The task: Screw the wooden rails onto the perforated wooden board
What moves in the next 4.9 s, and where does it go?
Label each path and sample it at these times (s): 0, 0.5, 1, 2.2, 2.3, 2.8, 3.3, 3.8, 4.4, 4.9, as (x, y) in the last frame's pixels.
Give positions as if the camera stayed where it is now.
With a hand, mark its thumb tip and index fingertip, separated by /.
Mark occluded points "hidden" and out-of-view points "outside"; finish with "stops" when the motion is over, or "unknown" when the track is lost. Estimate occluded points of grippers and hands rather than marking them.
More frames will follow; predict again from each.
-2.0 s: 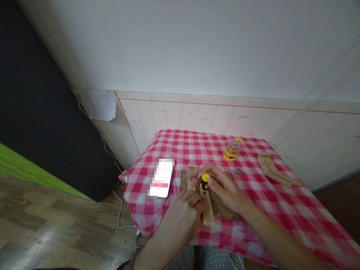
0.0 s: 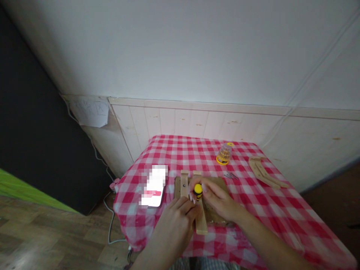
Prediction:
yellow and black screwdriver: (198, 191) (199, 189) (200, 186) (198, 193) (197, 193) (200, 187) (201, 188) (201, 191) (205, 183) (197, 189)
right hand: (202, 185)/(188, 189) (199, 192)/(198, 186) (204, 176)/(187, 186) (200, 188)/(189, 196) (200, 192)/(192, 194) (208, 177)/(190, 189) (197, 192)/(196, 188) (204, 184)/(192, 199) (196, 180)/(201, 181) (200, 184)/(189, 188)

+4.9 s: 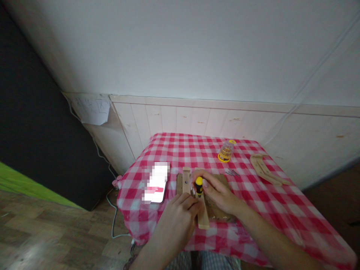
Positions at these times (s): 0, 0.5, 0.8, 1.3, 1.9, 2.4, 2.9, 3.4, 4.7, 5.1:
yellow and black screwdriver: (199, 185) (205, 183) (201, 183) (204, 184) (203, 183) (205, 182) (204, 183) (206, 181) (200, 181) (200, 186)
right hand: (203, 181)/(192, 184) (202, 184)/(204, 181) (207, 174)/(188, 179) (202, 185)/(204, 181) (206, 176)/(192, 181) (202, 178)/(204, 176) (208, 173)/(193, 184) (203, 178)/(204, 177) (207, 173)/(191, 179) (204, 187)/(194, 185)

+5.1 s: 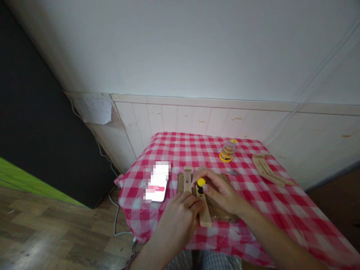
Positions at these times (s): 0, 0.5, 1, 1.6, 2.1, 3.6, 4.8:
yellow and black screwdriver: (201, 186) (205, 182) (204, 184) (205, 180) (207, 181) (206, 187) (201, 185)
left hand: (195, 209)/(204, 208) (195, 209)/(205, 207) (196, 210)/(204, 208) (194, 207)/(204, 207) (197, 206)/(205, 207) (186, 210)/(203, 201) (188, 210)/(204, 205)
right hand: (205, 187)/(195, 184) (207, 178)/(193, 178) (207, 183)/(198, 181) (209, 171)/(193, 179) (203, 181)/(205, 180) (210, 180)/(199, 194) (204, 180)/(196, 180)

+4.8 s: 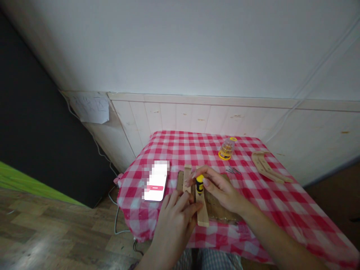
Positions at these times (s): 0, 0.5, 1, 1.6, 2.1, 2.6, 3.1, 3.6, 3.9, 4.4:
yellow and black screwdriver: (200, 184) (205, 181) (248, 180) (297, 229) (245, 166) (239, 165) (234, 162) (241, 159) (232, 164) (236, 164)
left hand: (187, 209)/(203, 204) (187, 210)/(203, 203) (182, 213)/(175, 188) (188, 223)/(178, 196) (195, 245)/(196, 200) (165, 221)/(189, 199) (171, 212)/(189, 201) (173, 205)/(193, 192) (176, 198)/(194, 189) (188, 184)/(200, 189)
right hand: (203, 180)/(194, 180) (200, 180)/(205, 175) (264, 175)/(259, 170) (275, 212)/(277, 210) (242, 165)/(240, 167) (236, 165)/(234, 165) (231, 163)/(232, 166) (235, 158)/(232, 157) (232, 164)/(225, 162) (230, 165)/(226, 163)

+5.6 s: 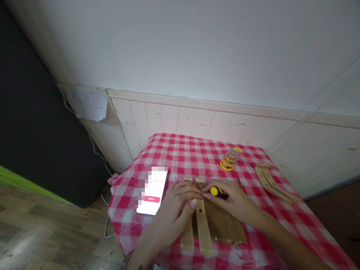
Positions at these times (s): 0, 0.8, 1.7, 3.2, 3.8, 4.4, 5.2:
yellow and black screwdriver: (219, 193) (203, 202) (208, 199) (210, 201) (208, 202) stops
left hand: (198, 199)/(210, 198) (201, 209)/(205, 207) (202, 211)/(210, 201) (202, 211)/(209, 201) (200, 210)/(209, 202) stops

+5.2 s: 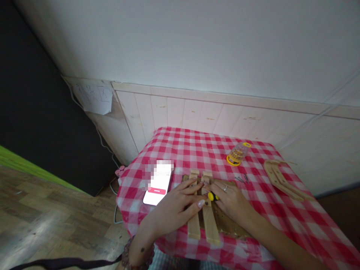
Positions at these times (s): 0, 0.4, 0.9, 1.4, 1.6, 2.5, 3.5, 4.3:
yellow and black screwdriver: (213, 197) (213, 196) (214, 195) (218, 193) (215, 191) (216, 189) (218, 189) (218, 191)
left hand: (205, 203)/(214, 197) (205, 201)/(212, 200) (205, 201)/(213, 200) (205, 201)/(212, 195) (205, 201)/(212, 195) (205, 201)/(212, 196) (209, 206)/(214, 199) (205, 187)/(211, 179)
right hand: (214, 188)/(206, 192) (215, 188)/(207, 193) (212, 189)/(206, 191) (217, 192)/(205, 187) (213, 191)/(201, 185) (213, 187)/(202, 183) (216, 188)/(203, 182) (218, 187)/(205, 185)

